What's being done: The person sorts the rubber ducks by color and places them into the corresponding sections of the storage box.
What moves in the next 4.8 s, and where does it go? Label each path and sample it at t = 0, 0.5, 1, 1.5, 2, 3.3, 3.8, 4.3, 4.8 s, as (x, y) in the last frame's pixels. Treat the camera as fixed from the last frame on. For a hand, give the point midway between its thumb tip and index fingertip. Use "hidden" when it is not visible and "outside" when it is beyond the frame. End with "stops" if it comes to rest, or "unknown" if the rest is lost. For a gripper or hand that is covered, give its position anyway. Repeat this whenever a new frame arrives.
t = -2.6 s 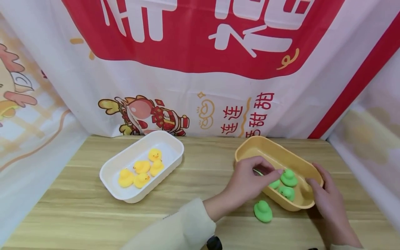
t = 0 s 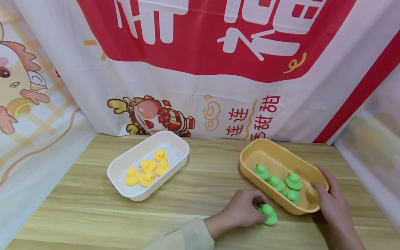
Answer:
green rubber duck: (269, 215) (269, 214) (269, 214) (269, 214) (269, 214) (269, 214) (270, 215) (273, 204) (274, 190)
left hand: (266, 212) (265, 212) (264, 212) (264, 212) (264, 211) (264, 212) (264, 212) (267, 203) (268, 187)

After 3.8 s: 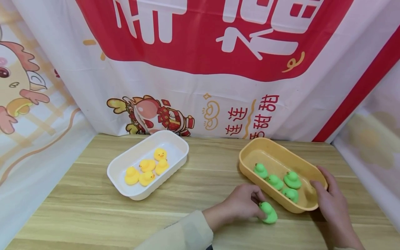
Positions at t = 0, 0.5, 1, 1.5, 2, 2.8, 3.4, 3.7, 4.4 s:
green rubber duck: (269, 213) (272, 203) (273, 188) (274, 178) (275, 164) (275, 164) (276, 167) stops
left hand: (263, 211) (266, 201) (267, 185) (268, 174) (270, 162) (270, 163) (270, 167) (274, 166) (280, 160)

